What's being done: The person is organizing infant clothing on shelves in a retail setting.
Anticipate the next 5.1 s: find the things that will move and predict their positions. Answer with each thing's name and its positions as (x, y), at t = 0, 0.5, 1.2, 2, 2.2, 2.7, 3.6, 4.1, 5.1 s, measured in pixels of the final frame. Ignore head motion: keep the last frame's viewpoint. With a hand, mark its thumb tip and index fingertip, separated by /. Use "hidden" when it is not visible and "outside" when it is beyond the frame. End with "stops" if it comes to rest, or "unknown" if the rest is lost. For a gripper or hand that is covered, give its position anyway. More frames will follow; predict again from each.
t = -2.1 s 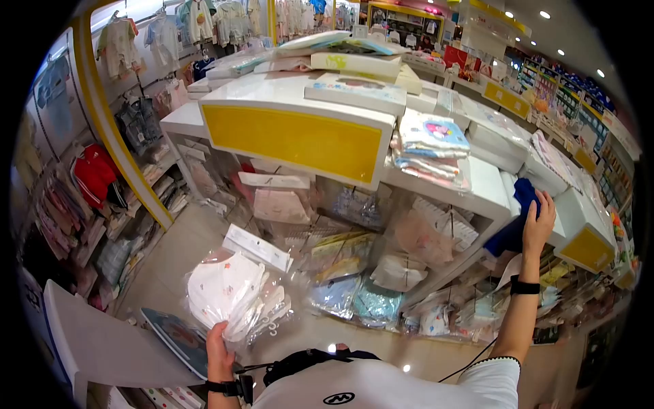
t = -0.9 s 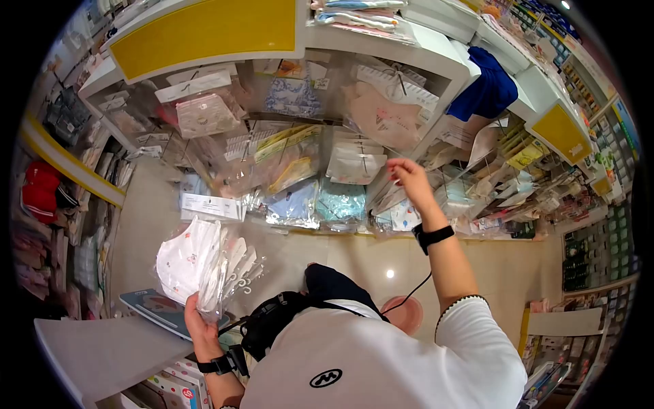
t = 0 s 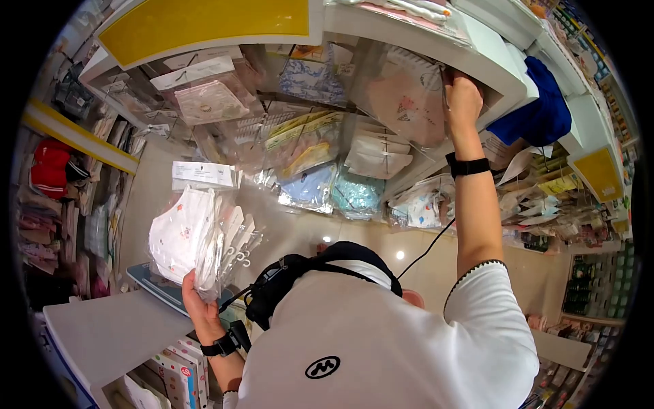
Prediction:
stack of packaged white and pink baby bibs: (204, 233) (198, 240) (197, 248) (167, 265) (170, 268) (171, 267) (173, 257) stops
yellow bib packs with green headers: (304, 143) (304, 143) (304, 143) (304, 143) (304, 143) (299, 146) (297, 150) (292, 158) (285, 174)
white floral bib pack with white header: (188, 227) (184, 236) (183, 246) (157, 262) (160, 265) (163, 265) (166, 255) stops
left hand: (192, 270)/(200, 261) (194, 279)/(202, 269) (195, 285)/(202, 275) (166, 299)/(173, 290) (169, 302)/(177, 293) (173, 305)/(179, 298) (171, 293)/(179, 287) (168, 287)/(177, 281) (168, 289)/(177, 281)
right hand: (445, 77)/(454, 77) (437, 60)/(451, 48) (442, 78)/(454, 58) (342, 160)/(342, 145) (323, 163)/(324, 150) (315, 131)/(320, 110) (314, 127)/(317, 123) (308, 141)/(309, 139) (300, 150)/(303, 148)

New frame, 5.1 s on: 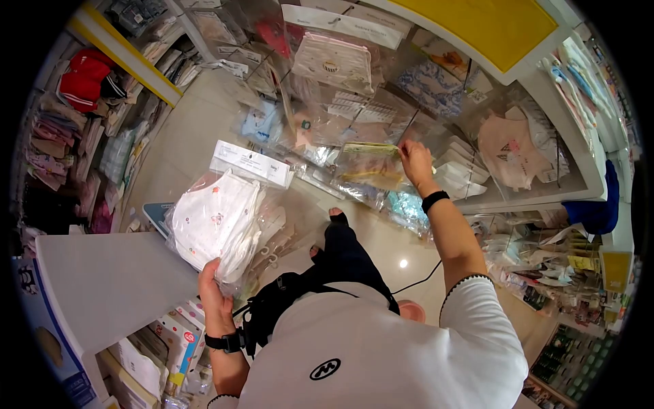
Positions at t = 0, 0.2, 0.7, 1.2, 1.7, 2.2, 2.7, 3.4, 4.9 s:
stack of packaged white and pink baby bibs: (227, 221) (226, 222) (225, 224) (234, 222) (232, 225) (227, 230) (234, 222) (275, 210) (293, 193)
yellow bib packs with green headers: (370, 166) (370, 163) (368, 171) (397, 157) (412, 127) (418, 132) (389, 138) (317, 176) (418, 131)
white floral bib pack with white header: (219, 214) (218, 215) (215, 217) (219, 214) (219, 217) (215, 221) (222, 213) (269, 211) (292, 181)
left hand: (214, 261)/(224, 252) (214, 262)/(223, 253) (212, 261)/(221, 254) (218, 257)/(228, 249) (217, 262)/(226, 253) (212, 264)/(221, 255) (216, 256)/(224, 246) (288, 234)/(294, 216) (279, 227)/(279, 207)
right hand: (400, 151)/(403, 150) (401, 152)/(404, 150) (399, 165)/(400, 162) (450, 148)/(453, 143) (468, 102)/(468, 98) (475, 99)/(477, 94) (449, 110)/(452, 101) (306, 229)/(306, 220) (469, 100)/(472, 98)

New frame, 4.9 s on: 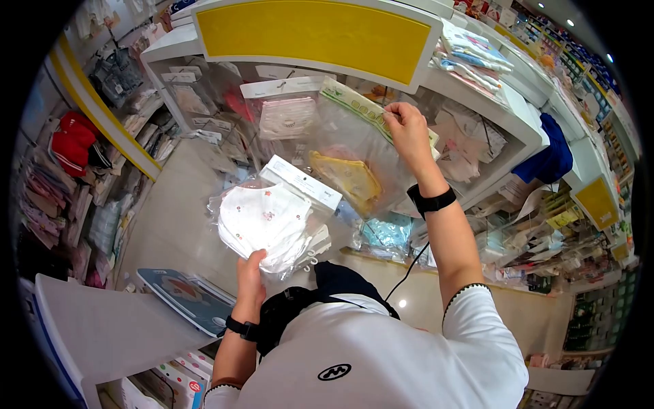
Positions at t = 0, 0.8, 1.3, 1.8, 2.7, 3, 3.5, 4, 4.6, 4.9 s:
stack of packaged white and pink baby bibs: (271, 225) (263, 218) (257, 221) (258, 222) (249, 227) (246, 223) (241, 229) (247, 242) (239, 255) (239, 261)
yellow bib packs with green headers: (358, 153) (355, 151) (358, 147) (361, 152) (360, 129) (363, 125) (366, 119) (371, 131) stops
white floral bib pack with white header: (269, 215) (262, 209) (255, 212) (257, 213) (242, 219) (241, 216) (236, 222) (241, 236) (231, 252) (232, 258)
left hand: (263, 252)/(262, 240) (253, 245)/(253, 233) (247, 247)/(250, 235) (249, 248)/(250, 236) (237, 253)/(238, 242) (235, 250)/(237, 242) (230, 254)/(235, 249) (234, 269)/(239, 264) (236, 284)/(234, 277) (238, 288)/(237, 283)
right hand: (386, 115)/(389, 113) (385, 113)/(387, 108) (382, 115)/(384, 110) (384, 115)/(384, 110) (387, 102)/(384, 91) (395, 81)/(397, 71) (402, 102)/(408, 89) (362, 147)/(356, 137) (336, 158)/(338, 152) (332, 155)/(338, 153)

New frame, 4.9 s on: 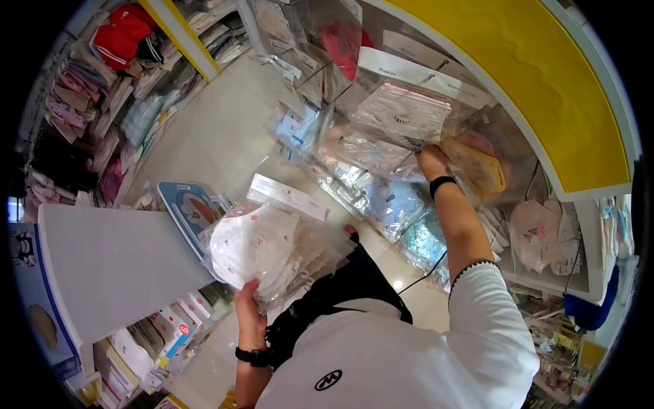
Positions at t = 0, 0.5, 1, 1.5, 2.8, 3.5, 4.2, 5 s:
stack of packaged white and pink baby bibs: (266, 248) (268, 245) (269, 242) (270, 228) (320, 304) (317, 372) (373, 366) (349, 364)
white floral bib pack with white header: (259, 242) (263, 238) (261, 234) (268, 220) (319, 313) (318, 388) (381, 372) (347, 372)
left hand: (255, 283)/(256, 270) (256, 279)/(256, 263) (256, 277)/(256, 264) (259, 264)/(259, 251) (275, 341)/(274, 314) (271, 388)/(278, 362) (309, 396)/(317, 368) (301, 384)/(307, 358)
right hand: (418, 153)/(425, 152) (418, 165)/(416, 161) (426, 153)/(432, 147) (419, 149)/(421, 147) (410, 301)/(391, 282) (387, 399)/(394, 396) (434, 363)/(439, 348) (407, 364)/(422, 343)

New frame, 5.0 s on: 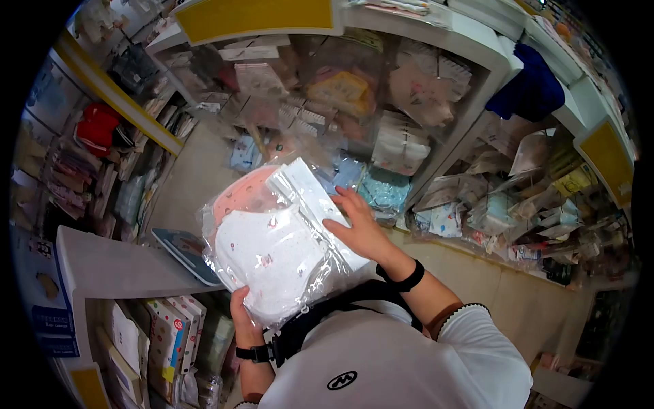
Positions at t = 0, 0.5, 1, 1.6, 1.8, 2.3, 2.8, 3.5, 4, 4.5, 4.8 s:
stack of packaged white and pink baby bibs: (276, 243) (216, 210) (208, 203) (212, 204) (209, 206) (210, 212) (220, 206) (223, 201) (215, 201) (214, 207) (215, 208)
white floral bib pack with white header: (280, 256) (220, 222) (215, 215) (217, 213) (215, 215) (218, 220) (230, 214) (235, 213) (229, 215) (227, 222) (229, 225)
left hand: (246, 287)/(254, 269) (208, 257)/(218, 244) (193, 246)/(204, 232) (193, 248)/(202, 232) (191, 248)/(203, 234) (192, 253)/(198, 235) (187, 244)/(203, 233) (196, 243)/(212, 233) (191, 247)/(207, 236) (191, 250)/(205, 237) (195, 253)/(208, 239)
right hand: (329, 222)/(335, 199) (256, 232)/(238, 222) (251, 181)/(253, 176) (246, 169)/(250, 168) (246, 168)/(249, 174) (255, 185)/(259, 188) (278, 183)/(275, 183) (277, 172)/(273, 169) (270, 157)/(268, 167) (263, 173)/(270, 179) (260, 171)/(267, 179)

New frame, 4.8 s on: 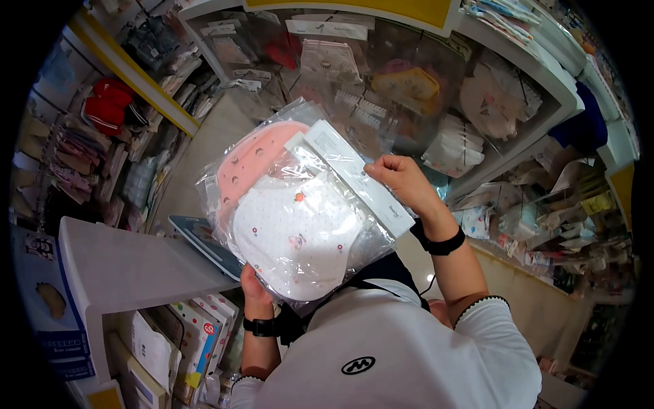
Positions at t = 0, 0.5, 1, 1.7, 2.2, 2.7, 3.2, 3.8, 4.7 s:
stack of packaged white and pink baby bibs: (291, 207) (302, 209) (305, 211) (287, 209) (252, 211) (239, 217) (240, 207) (252, 176) (246, 191)
white floral bib pack with white header: (310, 227) (317, 229) (319, 227) (326, 204) (436, 167) (385, 176) (372, 141) stops
left hand: (251, 256)/(267, 240) (258, 257)/(274, 241) (259, 253)/(275, 240) (253, 245)/(268, 232) (224, 247)/(237, 233) (212, 258)/(227, 244) (214, 251)/(225, 238) (224, 209)/(236, 200) (221, 227)/(232, 216)
right hand: (367, 169)/(371, 179) (373, 178)/(375, 181) (373, 182)/(374, 181) (390, 173)/(388, 169) (482, 163)/(484, 162) (408, 164)/(411, 161) (390, 132)/(392, 132) stops

